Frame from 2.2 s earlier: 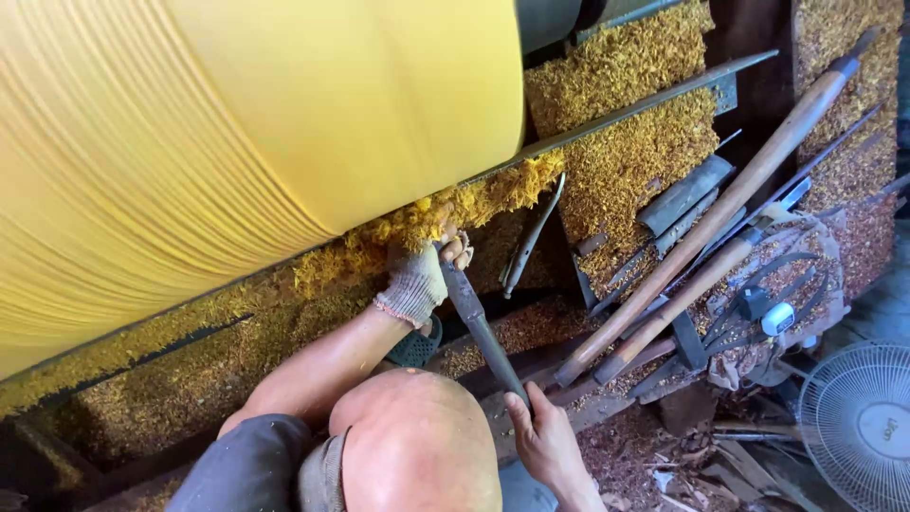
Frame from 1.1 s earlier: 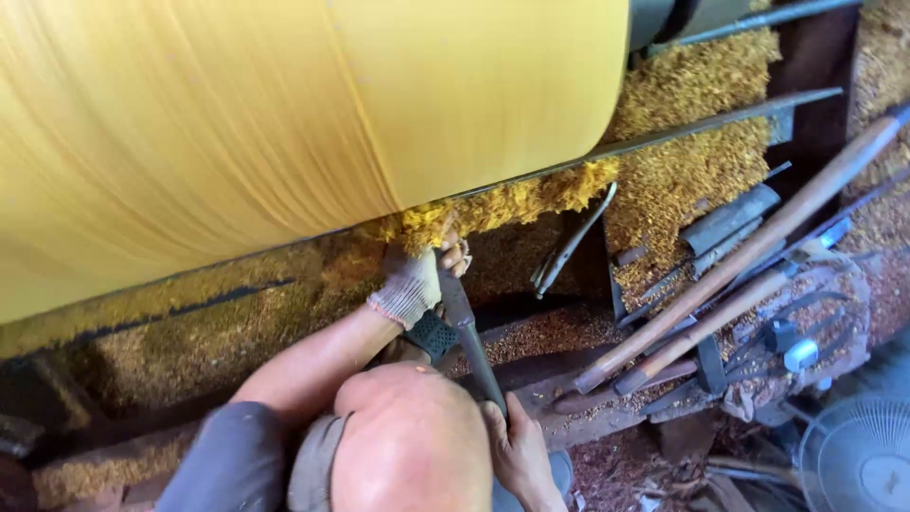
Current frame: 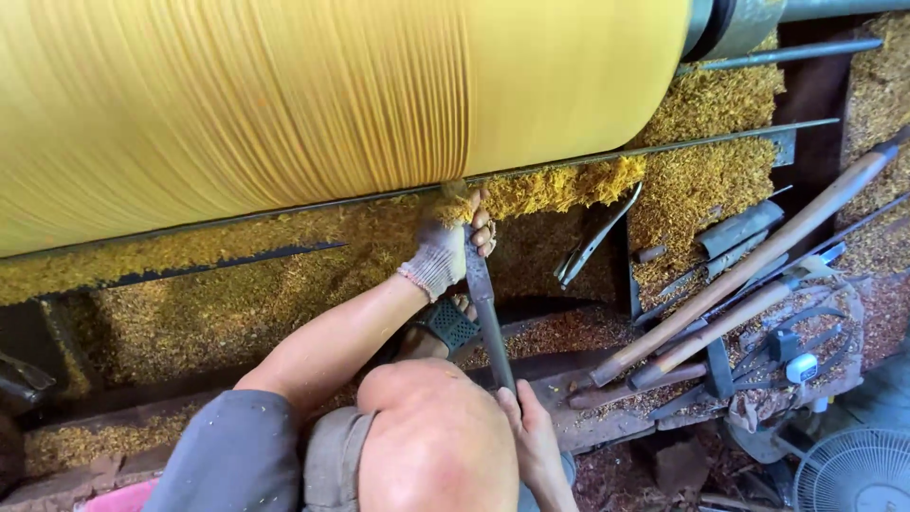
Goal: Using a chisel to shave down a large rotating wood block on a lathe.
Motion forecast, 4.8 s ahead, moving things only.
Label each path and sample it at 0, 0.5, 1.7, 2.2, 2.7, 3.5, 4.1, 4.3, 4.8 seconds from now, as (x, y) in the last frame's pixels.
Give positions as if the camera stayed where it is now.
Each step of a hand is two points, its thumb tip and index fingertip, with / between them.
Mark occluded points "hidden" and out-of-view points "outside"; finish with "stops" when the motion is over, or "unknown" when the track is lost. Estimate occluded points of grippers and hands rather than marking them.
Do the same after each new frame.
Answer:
long dark metal chisel: (486, 313) (483, 317) (496, 313) (467, 318) (464, 315) (476, 315) (488, 317) (492, 313) (515, 302)
left hand: (474, 192)/(483, 202) (468, 211)/(476, 218) (483, 184)/(496, 197) (451, 194)/(464, 203) (446, 203)/(455, 214) (458, 191)/(477, 200) (472, 190)/(492, 196) (480, 190)/(497, 198) (510, 186)/(518, 201)
right hand: (501, 392)/(497, 394) (497, 398)/(496, 407) (512, 391)/(510, 402) (485, 397)/(484, 406) (479, 397)/(478, 404) (491, 396)/(488, 406) (503, 396)/(501, 404) (507, 394)/(505, 404) (531, 391)/(532, 399)

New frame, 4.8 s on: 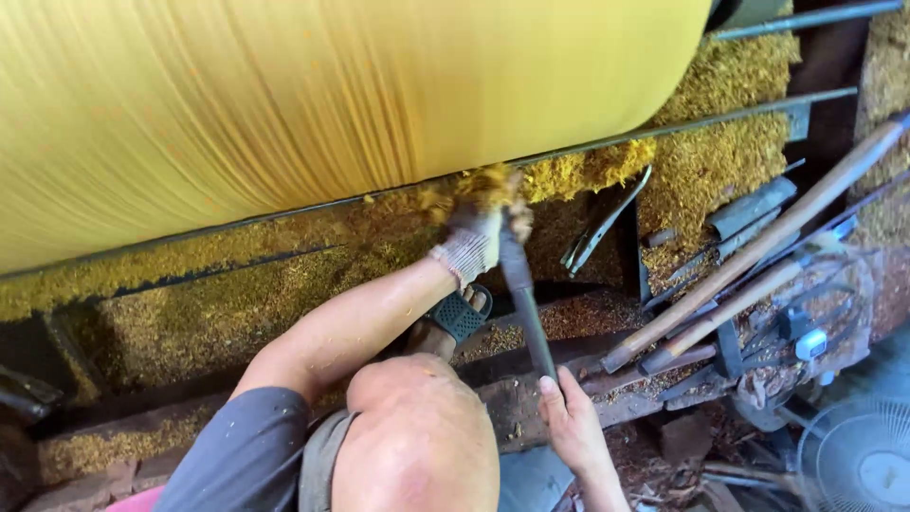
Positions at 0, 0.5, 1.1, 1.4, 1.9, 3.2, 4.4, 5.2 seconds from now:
long dark metal chisel: (523, 296) (488, 329) (459, 318) (459, 323) (446, 321) (425, 326) (418, 324) (434, 321)
left hand: (513, 176)/(522, 192) (468, 226)/(489, 232) (440, 202)/(444, 214) (437, 206)/(439, 220) (424, 207)/(425, 219) (403, 205)/(406, 222) (405, 207)/(417, 207) (420, 203)/(431, 208)
right hand: (544, 383)/(544, 391) (524, 430)/(520, 430) (485, 403)/(479, 410) (479, 403)/(473, 413) (470, 407)/(464, 404) (444, 412)/(441, 400) (437, 412)/(435, 401) (451, 408)/(449, 410)

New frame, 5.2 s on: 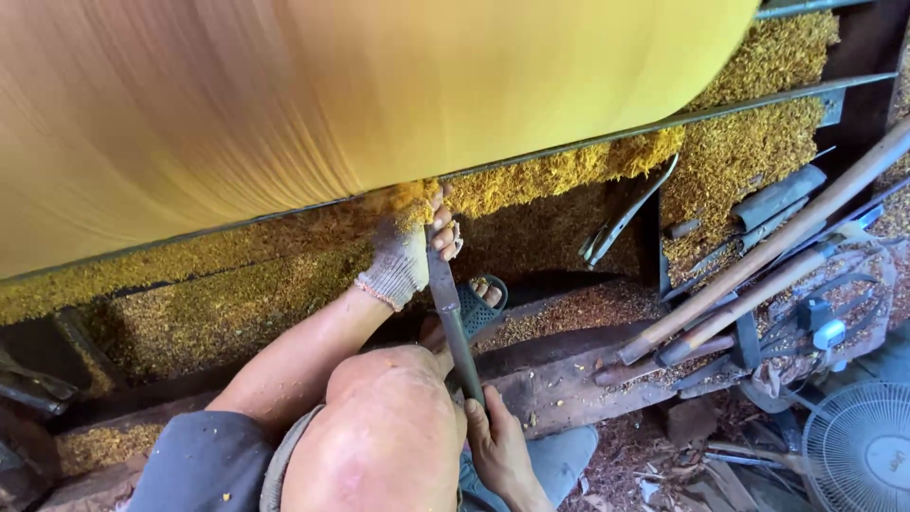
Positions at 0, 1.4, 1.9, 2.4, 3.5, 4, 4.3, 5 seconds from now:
long dark metal chisel: (451, 314) (484, 312) (494, 310) (507, 306) (538, 298) (635, 337) (656, 362) (542, 352)
left hand: (436, 192)/(447, 197) (466, 186)/(479, 192) (460, 180)/(486, 186) (489, 177)/(503, 186) (522, 167)/(539, 175) (558, 340)/(552, 309) (571, 218)/(603, 195) (290, 324)/(270, 310)
right hand: (469, 401)/(466, 403) (501, 397)/(499, 406) (514, 393)/(513, 405) (527, 390)/(526, 402) (560, 377)/(556, 394) (599, 414)/(602, 414) (578, 420)/(578, 423) (533, 449)/(526, 450)

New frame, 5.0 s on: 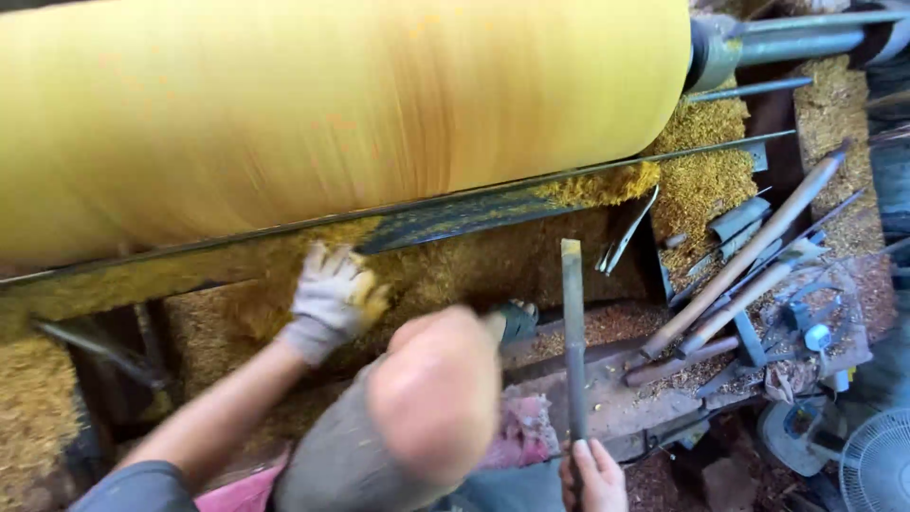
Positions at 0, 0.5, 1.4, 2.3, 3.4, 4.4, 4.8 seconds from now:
long dark metal chisel: (574, 348) (515, 325) (484, 302) (473, 305) (462, 308) (475, 307) (485, 304)
left hand: (387, 283)/(374, 272) (505, 222)/(518, 221) (463, 209)/(464, 215) (454, 202)/(458, 214) (448, 208)/(445, 218) (460, 212)/(459, 218) (469, 205)/(477, 209)
right hand: (577, 440)/(570, 445) (538, 424)/(535, 415) (504, 370)/(501, 382) (495, 374)/(494, 385) (476, 377)/(475, 382) (491, 375)/(489, 379) (504, 374)/(501, 376)

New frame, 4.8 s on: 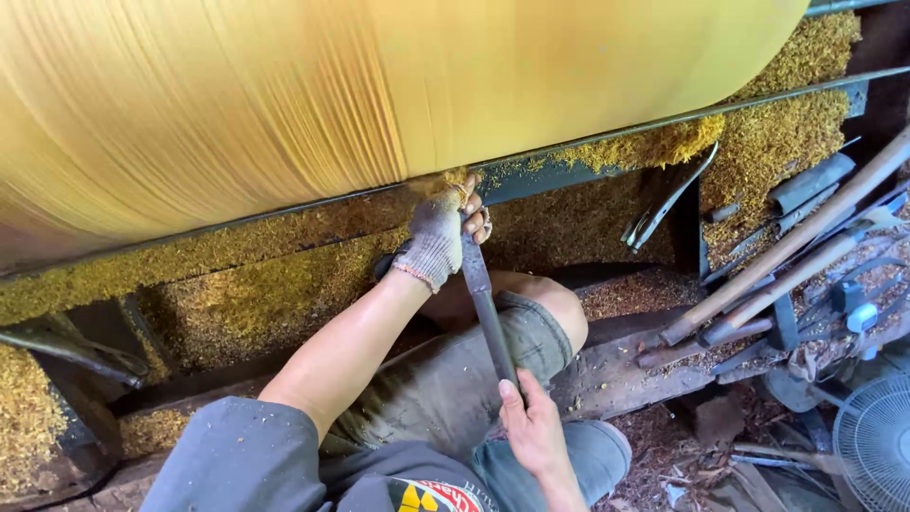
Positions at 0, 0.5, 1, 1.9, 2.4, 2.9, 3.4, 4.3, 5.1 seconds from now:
long dark metal chisel: (485, 304) (499, 300) (512, 297) (467, 307) (456, 311) (440, 316) (420, 322) (415, 322) (430, 321)
left hand: (470, 179)/(479, 184) (486, 181)/(498, 180) (496, 175)/(503, 180) (449, 183)/(457, 190) (438, 194)/(438, 198) (417, 196)/(416, 208) (396, 201)/(392, 213) (394, 193)/(403, 207) (411, 192)/(430, 193)
right hand: (502, 385)/(500, 380) (516, 380)/(513, 381) (531, 377)/(527, 384) (488, 388)/(488, 382) (477, 392)/(479, 393) (458, 397)/(461, 398) (439, 404)/(445, 405) (429, 402)/(432, 405) (445, 399)/(446, 399)

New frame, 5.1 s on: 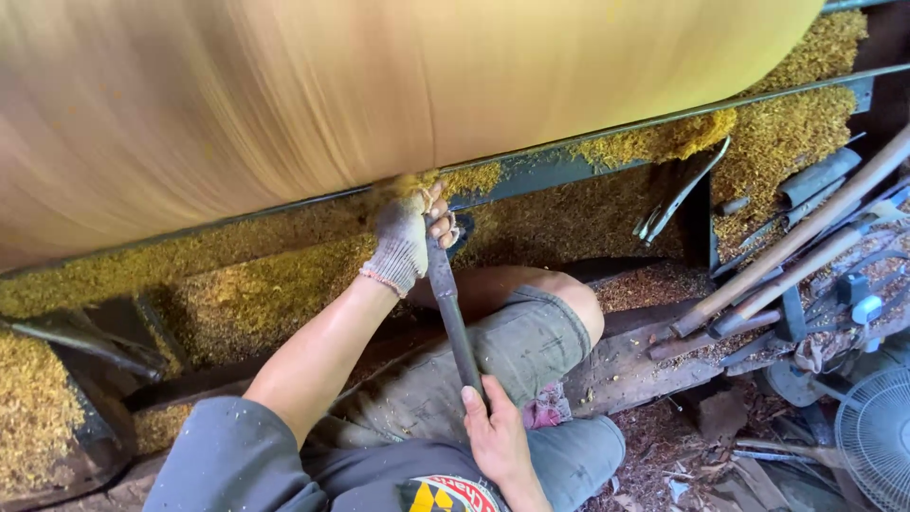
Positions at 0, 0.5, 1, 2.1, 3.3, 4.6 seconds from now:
long dark metal chisel: (449, 311) (460, 308) (470, 306) (488, 303) (454, 309) (451, 311)
left hand: (429, 184)/(448, 185) (442, 188)/(452, 187) (449, 184)/(466, 182) (473, 186)/(478, 185) (432, 190)/(443, 191) (434, 186)/(441, 191)
right hand: (465, 388)/(465, 389) (475, 387)/(475, 390) (488, 383)/(488, 389) (507, 377)/(504, 383) (472, 388)/(472, 393) (467, 389)/(468, 398)

